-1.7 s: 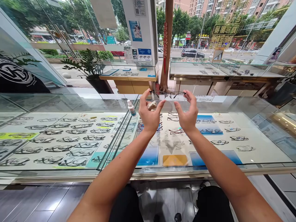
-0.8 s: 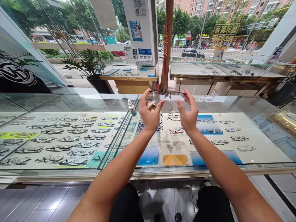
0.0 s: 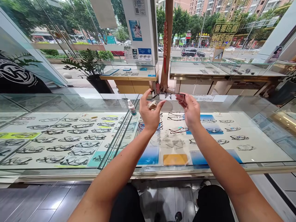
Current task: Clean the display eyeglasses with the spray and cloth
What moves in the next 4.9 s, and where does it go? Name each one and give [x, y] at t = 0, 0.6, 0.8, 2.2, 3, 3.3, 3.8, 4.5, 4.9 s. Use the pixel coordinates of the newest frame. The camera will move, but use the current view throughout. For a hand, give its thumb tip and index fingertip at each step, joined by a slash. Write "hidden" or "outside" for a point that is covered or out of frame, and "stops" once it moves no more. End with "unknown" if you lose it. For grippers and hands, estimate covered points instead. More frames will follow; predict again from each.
dark-framed eyeglasses: [167, 96] [167, 96] [167, 96] [169, 98] [169, 98] [169, 98] [170, 100] [171, 101] [172, 102]
beige cleaning cloth: [152, 105] [153, 106] [154, 106] [155, 105] [155, 104] [155, 104] [155, 117] [157, 106] [159, 123]
left hand: [165, 100]/[151, 90] [165, 101]/[152, 90] [165, 101]/[152, 90] [167, 101]/[154, 93] [167, 100]/[154, 95] [167, 100]/[154, 95] [168, 103]/[159, 93] [168, 102]/[165, 104] [174, 104]/[170, 108]
right hand: [186, 93]/[180, 94] [186, 93]/[179, 95] [186, 93]/[179, 95] [186, 94]/[180, 97] [186, 94]/[182, 97] [185, 94]/[181, 98] [185, 94]/[179, 100] [172, 103]/[173, 105] [171, 105]/[169, 106]

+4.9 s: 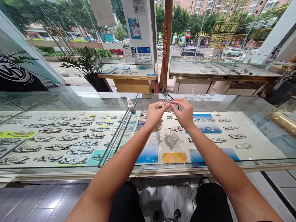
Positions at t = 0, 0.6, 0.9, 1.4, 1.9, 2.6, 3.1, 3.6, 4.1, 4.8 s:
dark-framed eyeglasses: [171, 101] [176, 107] [178, 122] [179, 125] [180, 127] [177, 126] stops
thin metal-framed eyeglasses: [173, 117] [173, 117] [173, 117] [173, 117] [177, 115] [173, 111] [171, 107] [172, 105] [176, 105] [178, 104]
beige cleaning cloth: [158, 122] [166, 112] [151, 123] [153, 123] [153, 123] [161, 108] [161, 124] [160, 122] [159, 120] [156, 119]
left hand: [174, 103]/[170, 107] [171, 110]/[172, 112] [173, 121]/[175, 122] [175, 124]/[176, 125] [174, 123]/[177, 125] [167, 104]/[167, 107] [176, 105]/[170, 111] [173, 105]/[169, 106] [167, 101]/[164, 103] [164, 97]/[164, 102]
right hand: [170, 104]/[169, 104] [191, 96]/[188, 102] [191, 95]/[188, 102] [183, 99]/[182, 105] [182, 115]/[178, 116] [179, 110]/[176, 111] [174, 106]/[171, 106] [173, 102]/[174, 103] [178, 101]/[178, 103] [179, 100]/[181, 103]

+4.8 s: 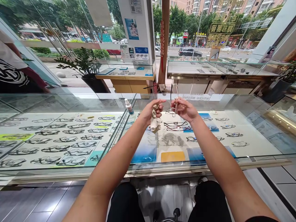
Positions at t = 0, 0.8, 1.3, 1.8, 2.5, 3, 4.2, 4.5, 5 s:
thin metal-framed eyeglasses: [174, 104] [169, 103] [177, 97] [180, 94] [179, 95] [179, 96] [179, 94] [181, 93] [177, 100]
beige cleaning cloth: [154, 119] [157, 120] [154, 121] [151, 120] [148, 119] [139, 118] stops
small spray bottle: [129, 107] [129, 107] [129, 107] [129, 107] [129, 107] [125, 103] [155, 99] [157, 103] [156, 103]
left hand: [161, 97]/[162, 102] [168, 101]/[162, 103] [161, 102]/[156, 104] unknown
right hand: [176, 100]/[178, 103] [171, 102]/[174, 104] [179, 96]/[180, 97] [181, 95]/[182, 96] [180, 95]/[181, 97] [180, 95]/[181, 97] [179, 94]/[181, 96] [179, 94]/[181, 97] [174, 99]/[175, 101]

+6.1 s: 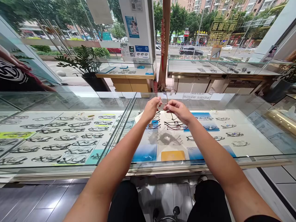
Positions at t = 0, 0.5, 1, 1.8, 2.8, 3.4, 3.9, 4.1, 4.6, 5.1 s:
thin metal-framed eyeglasses: [166, 105] [167, 104] [175, 99] stops
beige cleaning cloth: [139, 117] [139, 117] [139, 117] [139, 117] [139, 117] [139, 117] [147, 117] [147, 111] [158, 111] [168, 113]
small spray bottle: [158, 104] [159, 104] [160, 106] [162, 108] [129, 100] [131, 101] [132, 103] stops
left hand: [161, 96]/[161, 105] [161, 93]/[161, 105] [165, 94]/[163, 105] [169, 104]/[162, 113] [134, 103]/[132, 101] [137, 96]/[126, 89] [147, 111]/[145, 113] [144, 102]/[144, 103] [160, 93]/[159, 102] [169, 99]/[164, 105]
right hand: [166, 105]/[168, 108] [167, 104]/[169, 107] [173, 98]/[174, 100] [172, 98]/[172, 101] [174, 96]/[175, 99] [174, 96]/[175, 98] [174, 96]/[175, 99] [174, 96]/[175, 99] stops

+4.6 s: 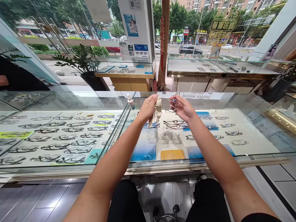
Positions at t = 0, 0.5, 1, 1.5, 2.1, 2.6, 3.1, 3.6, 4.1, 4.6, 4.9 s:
beige cleaning cloth: [156, 110] [167, 112] [168, 115] [169, 116] [169, 115] [169, 114] [167, 114] [169, 114] [166, 115] [165, 113] [160, 111]
left hand: [160, 93]/[158, 101] [168, 98]/[163, 105] [173, 103]/[171, 107] [175, 107]/[176, 110] [177, 106]/[177, 106] [176, 107]/[176, 106] [173, 102]/[172, 104] [173, 106]/[174, 109] [173, 102]/[173, 104] [165, 96]/[170, 102] [159, 91]/[165, 98]
right hand: [172, 95]/[175, 98] [174, 94]/[176, 97] [174, 94]/[176, 97] [173, 94]/[175, 97] [172, 96]/[173, 99] [171, 96]/[172, 99] [169, 98]/[171, 102] [172, 97]/[174, 100] [170, 99]/[171, 101] [172, 96]/[174, 100] [168, 101]/[170, 104]

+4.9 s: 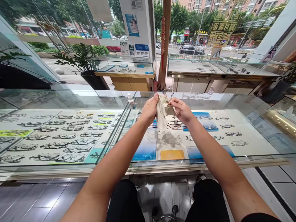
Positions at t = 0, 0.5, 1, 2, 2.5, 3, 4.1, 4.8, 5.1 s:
thin metal-framed eyeglasses: [170, 100] [167, 99] [168, 99] [167, 99] [167, 101] [166, 102] [166, 102] [164, 103] [167, 100]
beige cleaning cloth: [162, 111] [161, 111] [163, 109] [161, 109] [161, 108] [159, 110] [160, 106] [160, 111] [157, 104]
left hand: [160, 91]/[165, 98] [165, 95]/[166, 96] [170, 100]/[166, 99] [169, 99]/[166, 102] [169, 101]/[167, 98] [168, 98]/[164, 102] [168, 104]/[164, 99] [160, 91]/[161, 103] [151, 85]/[154, 95]
right hand: [169, 101]/[171, 104] [166, 105]/[168, 108] [167, 104]/[169, 108] [167, 105]/[168, 108] [165, 106]/[166, 107] [163, 108]/[162, 109] [166, 105]/[166, 108] [163, 107]/[163, 111] [168, 101]/[169, 104]

